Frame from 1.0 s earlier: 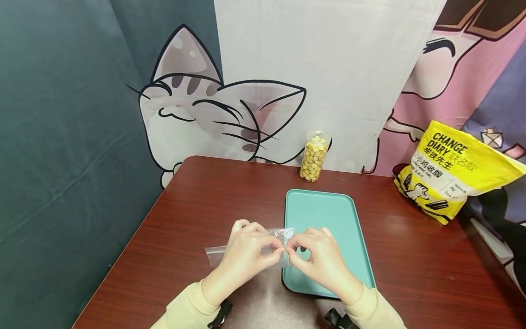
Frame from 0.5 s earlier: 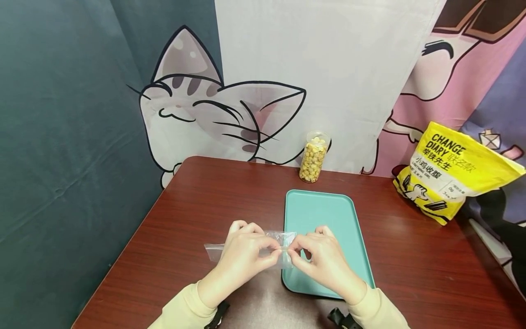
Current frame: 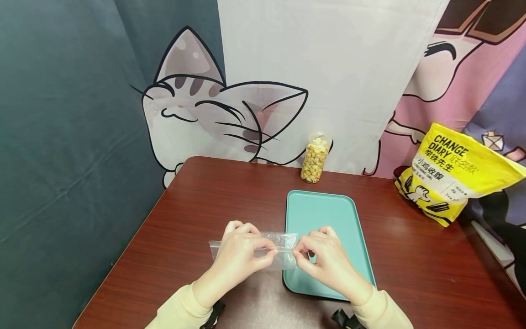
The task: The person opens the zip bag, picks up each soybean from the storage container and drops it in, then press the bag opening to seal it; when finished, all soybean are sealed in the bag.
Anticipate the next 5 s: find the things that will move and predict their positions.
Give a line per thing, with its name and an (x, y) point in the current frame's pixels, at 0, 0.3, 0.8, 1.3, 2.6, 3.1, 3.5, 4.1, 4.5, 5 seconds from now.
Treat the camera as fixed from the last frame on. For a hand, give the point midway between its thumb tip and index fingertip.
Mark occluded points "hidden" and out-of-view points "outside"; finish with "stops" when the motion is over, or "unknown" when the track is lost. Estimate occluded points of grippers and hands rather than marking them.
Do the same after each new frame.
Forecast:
clear zip bag with soybeans: (258, 251) (260, 252) (263, 252) (263, 252) (273, 256) (274, 253) (273, 253) (272, 254) (272, 253) (268, 245)
left hand: (272, 252) (266, 253) (258, 250) (250, 248) (239, 253) (237, 252) (233, 249) (228, 247) (226, 247) (220, 232)
right hand: (299, 256) (303, 257) (305, 255) (309, 255) (315, 259) (316, 256) (316, 255) (316, 254) (317, 254) (313, 242)

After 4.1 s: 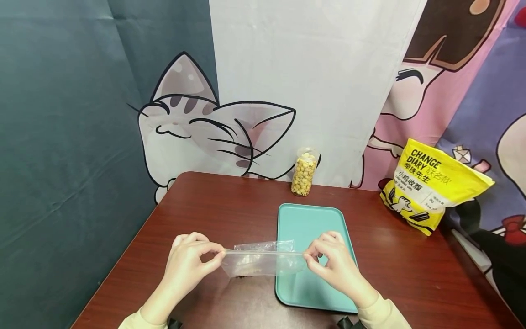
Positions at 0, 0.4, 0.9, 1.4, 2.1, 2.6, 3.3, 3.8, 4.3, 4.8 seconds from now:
clear zip bag with soybeans: (264, 260) (264, 261) (260, 252) (255, 245) (239, 266) (239, 257) (241, 254) (246, 253) stops
left hand: (221, 256) (219, 256) (214, 241) (206, 230) (189, 227) (196, 217) (210, 200) (218, 206) (221, 205) (221, 209)
right hand: (306, 259) (307, 260) (302, 247) (302, 231) (294, 234) (283, 224) (278, 208) stops

